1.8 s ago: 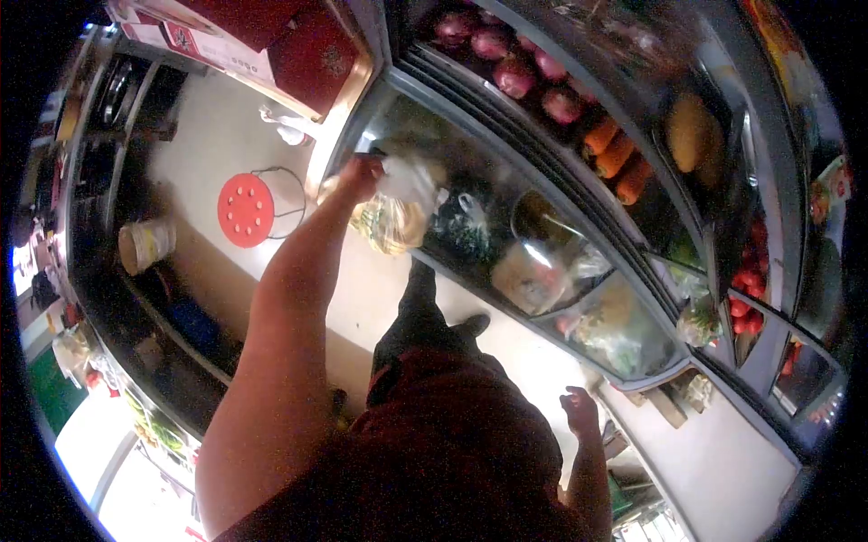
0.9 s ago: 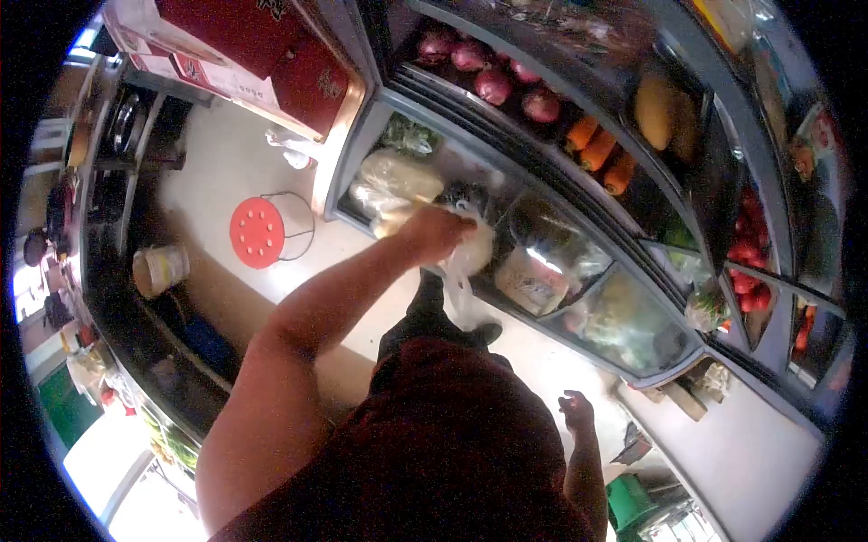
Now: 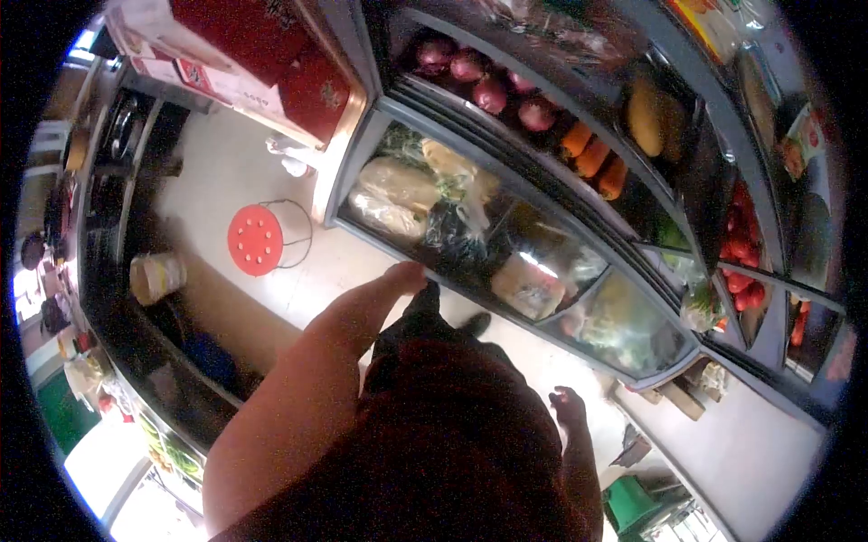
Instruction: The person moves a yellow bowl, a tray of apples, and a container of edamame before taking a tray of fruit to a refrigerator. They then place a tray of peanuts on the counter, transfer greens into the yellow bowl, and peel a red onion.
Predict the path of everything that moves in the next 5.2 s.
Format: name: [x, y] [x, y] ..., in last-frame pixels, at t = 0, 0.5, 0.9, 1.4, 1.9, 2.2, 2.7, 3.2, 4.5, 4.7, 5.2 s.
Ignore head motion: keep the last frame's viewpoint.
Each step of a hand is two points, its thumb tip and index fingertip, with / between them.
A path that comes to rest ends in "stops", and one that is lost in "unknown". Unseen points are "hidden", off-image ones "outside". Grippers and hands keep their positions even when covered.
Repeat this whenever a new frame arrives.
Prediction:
clear plastic bag of pale yellow strips: [461, 176] [461, 176] [461, 176] [461, 176] [443, 171] [431, 165] [408, 168] [408, 168] [408, 168] hidden hidden
sliding glass refrigerator lid: [542, 264] [546, 279] [542, 283] [532, 301] [532, 301] [532, 301] [532, 301] [532, 301] hidden hidden hidden
clear tray of peanuts in shells: hidden hidden hidden hidden [458, 127] [464, 132] [473, 140] [481, 148] [365, 306] [347, 357] [364, 364]
left hand: [424, 278]/[417, 275] [362, 349]/[361, 347] [374, 417]/[374, 416] [332, 375]/[333, 373] [365, 379]/[363, 381] [351, 332]/[349, 329] [367, 323]/[367, 324] [350, 330]/[349, 327] [354, 373]/[358, 355] [364, 426]/[359, 396] [405, 414]/[375, 401]
right hand: [550, 396]/[556, 389] [489, 272]/[487, 251] [505, 260]/[505, 247] [456, 220]/[464, 195] [462, 201]/[451, 182] [474, 182]/[484, 170] [516, 157]/[514, 155] [504, 171]/[500, 166] [470, 283]/[462, 273] [454, 310]/[433, 296] [403, 238]/[384, 248]

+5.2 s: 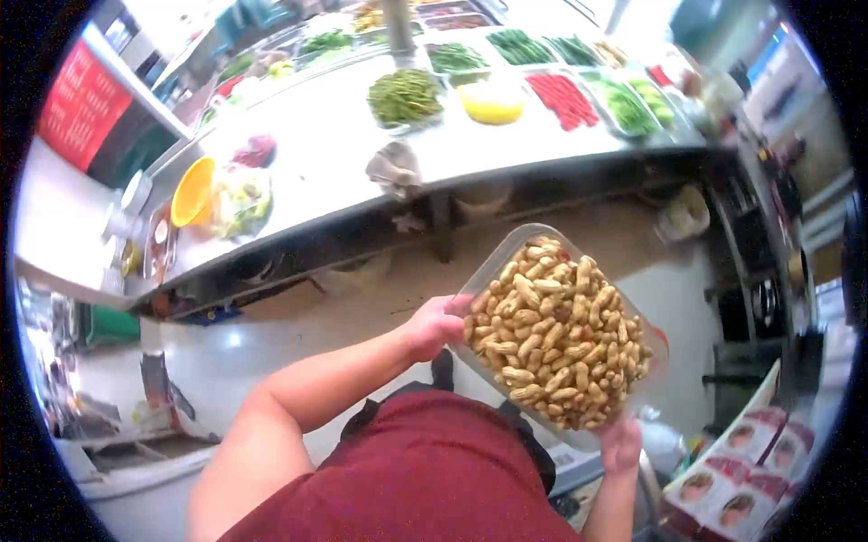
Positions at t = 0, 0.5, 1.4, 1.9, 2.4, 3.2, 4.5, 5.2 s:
clear tray of peanuts in shells: [556, 332] [574, 338] [571, 330] [583, 340] [571, 325] [564, 285] stops
clear tray of edamame: [406, 99] [406, 99] [537, 394] [551, 491] [556, 515] [568, 528] [435, 445] [420, 353]
left hand: [467, 333]/[493, 304] [477, 346]/[493, 317] [514, 422]/[503, 414] [524, 524]/[514, 519] outside outside [408, 518]/[386, 485] [390, 435]/[367, 410]
right hand: [627, 425]/[618, 396] [649, 374]/[639, 352] [646, 368]/[634, 351] [645, 383]/[630, 355] [616, 382]/[604, 360] [612, 477]/[607, 469] [555, 493]/[535, 484] [508, 416]/[502, 414]

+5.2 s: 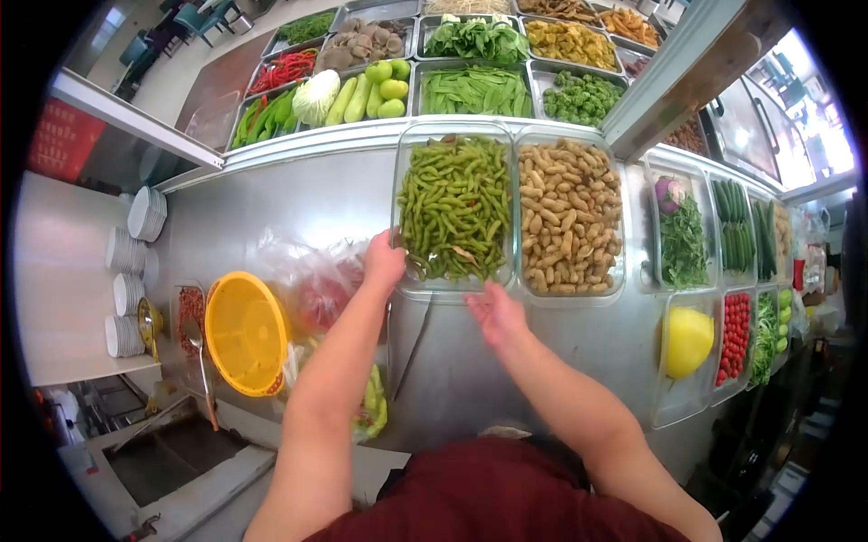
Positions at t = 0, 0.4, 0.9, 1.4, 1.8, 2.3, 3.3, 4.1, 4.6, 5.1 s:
gray-brown cleaning cloth: [505, 432] [505, 432] [504, 434] [489, 340] [486, 330] [626, 288] [618, 226] [630, 463] [549, 343] [640, 447]
left hand: [400, 251]/[394, 229] [422, 342]/[405, 314] [430, 453]/[427, 436] [420, 464]/[415, 449] [425, 477]/[420, 463] [423, 476]/[416, 461] [437, 468]/[431, 453] [439, 453]/[438, 438] [399, 485]/[393, 473] [353, 458]/[351, 450]
right hand: [488, 283]/[482, 287] [506, 354]/[504, 350] [513, 463]/[514, 446] [496, 395]/[515, 355] [499, 386]/[500, 351] [633, 328]/[651, 304] [645, 262]/[647, 238] [635, 477]/[642, 461] [555, 375]/[546, 358] [625, 479]/[635, 460]

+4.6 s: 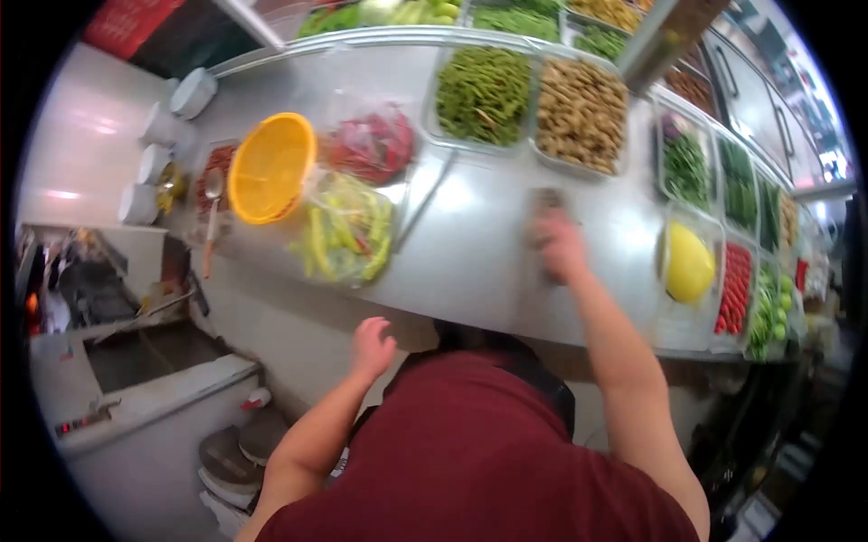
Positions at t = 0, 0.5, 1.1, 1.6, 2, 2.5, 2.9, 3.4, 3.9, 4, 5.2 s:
gray-brown cleaning cloth: [549, 230] [622, 358] [557, 316] [495, 242] stops
yellow plastic colander bowl: [271, 168] [271, 168] [274, 162] [303, 169] [642, 235] [694, 196] [706, 179] [678, 210] [664, 222] [661, 224] [641, 242]
bunch of leafy greens: [686, 169] [686, 169] [686, 169] [686, 169] [692, 168] [693, 161] [730, 143] [641, 232] [624, 249] [622, 250] [607, 263]
left hand: [391, 339]/[388, 325] [355, 292]/[355, 285] [265, 198]/[271, 197] [271, 247]/[272, 230] [571, 286]/[562, 260] [649, 239]/[629, 212] [671, 206]/[655, 180] [625, 254]/[611, 225] [611, 276]/[597, 248] [608, 278]/[594, 250] [587, 290]/[579, 277]
right hand: [552, 246]/[545, 229] [606, 384]/[618, 364] [553, 342]/[568, 308] [641, 239]/[663, 215] [676, 180]/[689, 149] [708, 159]/[707, 146] [748, 145]/[741, 125] [698, 152]/[697, 136] [679, 160]/[684, 154] [682, 176]/[683, 164] [686, 171]/[686, 160]

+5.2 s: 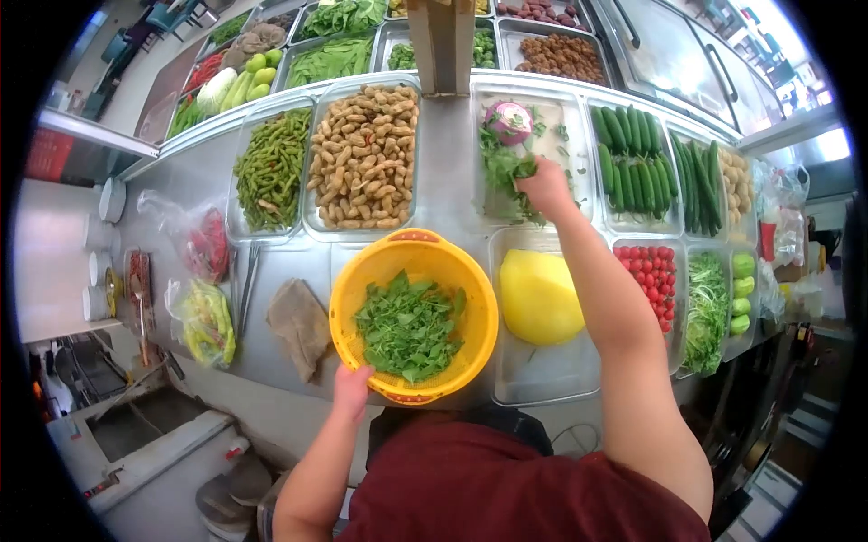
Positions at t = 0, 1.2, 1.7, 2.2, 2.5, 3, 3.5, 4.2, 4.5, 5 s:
yellow plastic colander bowl: [414, 317] [399, 339] [395, 348] [393, 354] [393, 355] [394, 354] [379, 360] [401, 345] stops
bunch of leafy greens: [408, 328] [395, 347] [391, 356] [390, 362] [390, 363] [384, 366] [376, 368] [397, 352] [398, 352] [388, 348]
clear plastic tray for leafy greens: [530, 156] [535, 156] [535, 156] [529, 162] [529, 162] [529, 162] [529, 162] [533, 157] [540, 150] [554, 164]
left hand: [371, 368]/[368, 352] [360, 384]/[358, 367] [360, 394]/[359, 380] [359, 400]/[359, 388] [357, 399]/[357, 389] [357, 396]/[356, 384] [345, 400]/[345, 387] [361, 386]/[362, 375] [363, 387]/[364, 377] [329, 383]/[323, 374]
right hand: [516, 184]/[519, 167] [588, 219]/[602, 218] [588, 220]/[599, 222] [508, 262]/[516, 254] [491, 264]/[495, 260] [407, 368]/[397, 356] [444, 284]/[442, 275] [585, 219]/[594, 224] [599, 198]/[604, 204] [630, 233]/[625, 225]

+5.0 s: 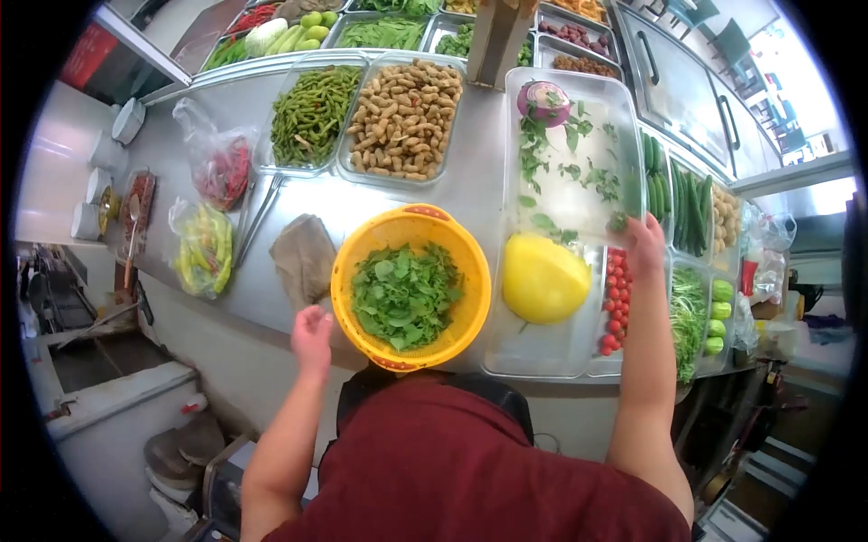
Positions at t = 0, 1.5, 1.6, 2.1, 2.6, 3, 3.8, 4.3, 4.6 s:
clear plastic tray for leafy greens: [572, 156] [292, 279] stops
cut red onion: [544, 103] [292, 222] [297, 218] [290, 231] [253, 269] [235, 253] [256, 249] stops
left hand: [329, 318]/[323, 309] [268, 249]/[257, 211] [271, 248]/[267, 209] [237, 255]/[249, 217] [217, 324]/[203, 264] [172, 301]/[206, 263] [174, 304]/[196, 270] [164, 295]/[197, 273] [161, 292]/[196, 268]
right hand: [630, 220]/[626, 213] [321, 341]/[333, 339] [317, 342]/[329, 340] [277, 326]/[292, 305] [221, 303]/[223, 266] [229, 300]/[231, 289] [205, 278]/[209, 274] [226, 281]/[226, 273] [222, 293]/[222, 286]

